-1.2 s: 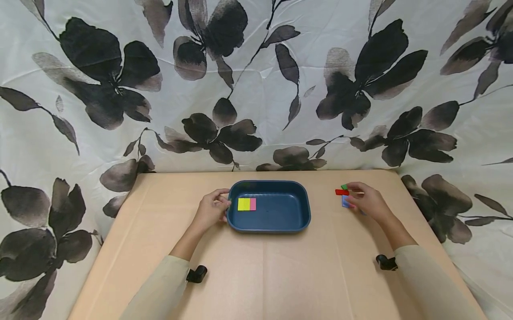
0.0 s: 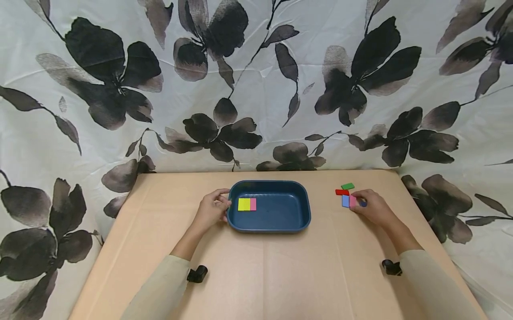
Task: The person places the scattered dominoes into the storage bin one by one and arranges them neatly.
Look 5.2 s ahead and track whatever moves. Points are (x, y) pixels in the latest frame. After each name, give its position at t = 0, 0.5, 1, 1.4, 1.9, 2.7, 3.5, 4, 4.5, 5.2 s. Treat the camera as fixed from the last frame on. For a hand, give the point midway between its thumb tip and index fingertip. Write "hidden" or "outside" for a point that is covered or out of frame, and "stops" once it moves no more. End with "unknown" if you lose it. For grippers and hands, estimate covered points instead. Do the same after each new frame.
pink domino: (353, 202) (352, 195) (339, 189) (324, 190) (299, 196) (273, 202) (261, 207) stops
right hand: (351, 202) (351, 195) (338, 191) (322, 192) (297, 198) (271, 204) (258, 209) stops

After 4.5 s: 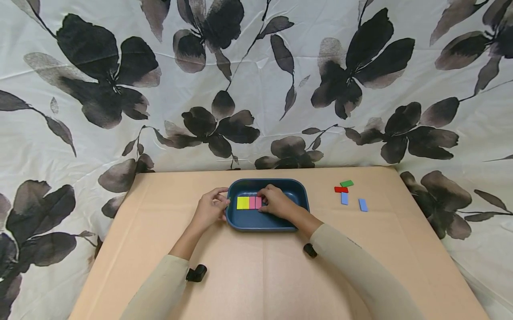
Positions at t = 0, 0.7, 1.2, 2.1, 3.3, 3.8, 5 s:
right hand: (256, 204) (256, 201) (257, 200) (265, 192) (333, 168) (339, 181) (343, 206)

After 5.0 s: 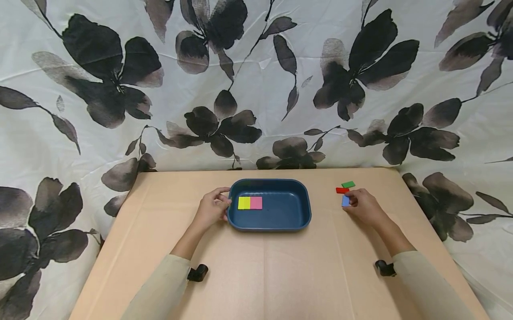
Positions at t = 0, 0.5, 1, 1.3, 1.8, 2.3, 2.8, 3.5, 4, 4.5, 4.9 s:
blue domino: (345, 201) (344, 202) (336, 195) (329, 192) (312, 184) (291, 182) (277, 192) (268, 199) stops
right hand: (344, 204) (344, 205) (336, 197) (327, 194) (310, 186) (289, 184) (274, 194) (265, 202) stops

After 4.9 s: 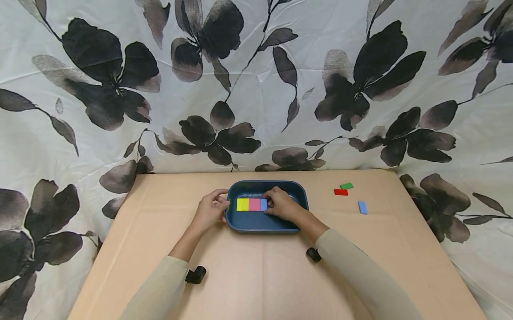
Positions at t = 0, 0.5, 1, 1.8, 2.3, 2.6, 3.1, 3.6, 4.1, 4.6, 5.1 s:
blue domino: (362, 207) (362, 207) (362, 207) (362, 207) (362, 207) (362, 207) (360, 194) (360, 193) (352, 189) (332, 196) (308, 202)
right hand: (261, 207) (262, 209) (261, 209) (300, 193) (342, 194) (353, 194) (356, 195) (357, 195) (350, 190) (330, 196) (305, 199)

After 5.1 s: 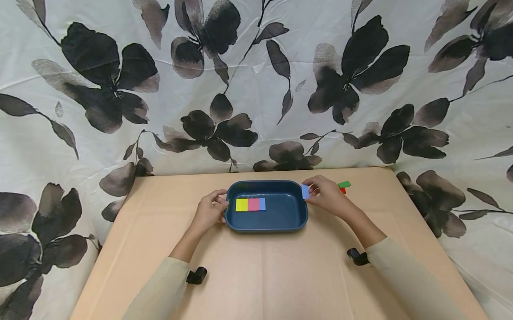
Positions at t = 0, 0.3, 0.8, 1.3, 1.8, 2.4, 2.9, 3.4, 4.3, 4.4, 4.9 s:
blue domino: (305, 192) (292, 193) (280, 193) (273, 199) (271, 199) (268, 207) stops
right hand: (303, 193) (291, 196) (277, 196) (270, 200) (268, 202) (265, 209) (265, 211) (264, 210) (315, 185) (323, 186) (337, 195)

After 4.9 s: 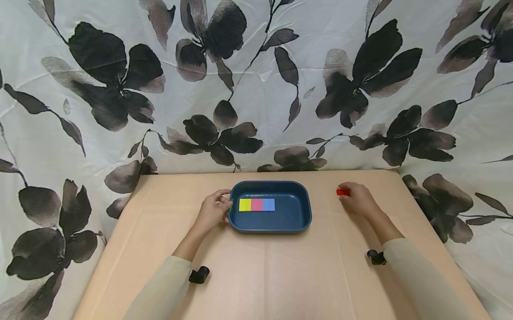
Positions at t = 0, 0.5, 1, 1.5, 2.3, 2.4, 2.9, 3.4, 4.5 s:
red domino: (342, 192) (340, 195) (339, 199) (333, 194) (312, 189) (307, 189) (286, 200) (276, 209) (272, 212)
right hand: (340, 192) (339, 196) (339, 202) (333, 198) (307, 193) (303, 194) (285, 201) (278, 208) (274, 212)

